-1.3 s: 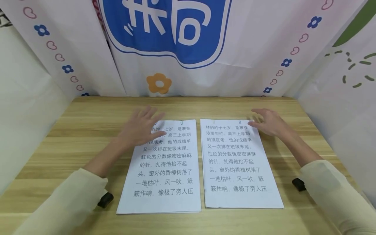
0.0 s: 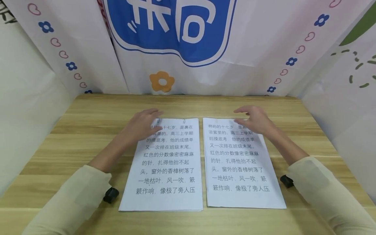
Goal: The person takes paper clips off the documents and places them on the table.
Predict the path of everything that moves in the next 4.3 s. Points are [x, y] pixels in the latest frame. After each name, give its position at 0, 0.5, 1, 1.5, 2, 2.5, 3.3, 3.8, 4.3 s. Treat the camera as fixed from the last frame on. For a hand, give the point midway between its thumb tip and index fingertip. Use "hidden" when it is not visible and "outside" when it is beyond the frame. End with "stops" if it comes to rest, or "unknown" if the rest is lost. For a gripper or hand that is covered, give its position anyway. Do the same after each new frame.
left hand: [158, 120] [150, 120] [146, 119] [143, 119] [143, 119] [143, 118] [142, 114] [144, 114] [153, 112]
right hand: [229, 116] [211, 118] [200, 118] [194, 119] [192, 119] [192, 119] [192, 117] stops

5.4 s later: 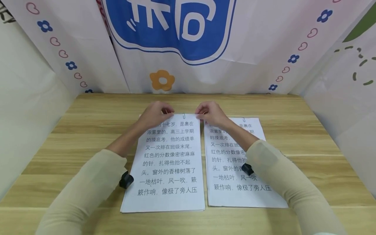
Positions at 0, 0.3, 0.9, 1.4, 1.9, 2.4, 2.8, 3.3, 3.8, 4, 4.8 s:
left hand: [168, 114] [166, 112] [154, 114] [152, 113] stops

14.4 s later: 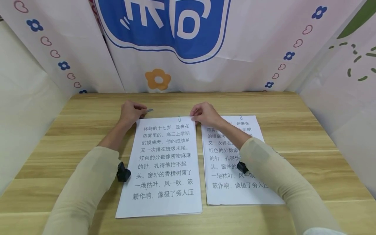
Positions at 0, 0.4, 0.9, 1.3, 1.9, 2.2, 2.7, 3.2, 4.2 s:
left hand: [141, 110] [144, 109] [152, 110] [157, 112] [167, 116] [171, 116] stops

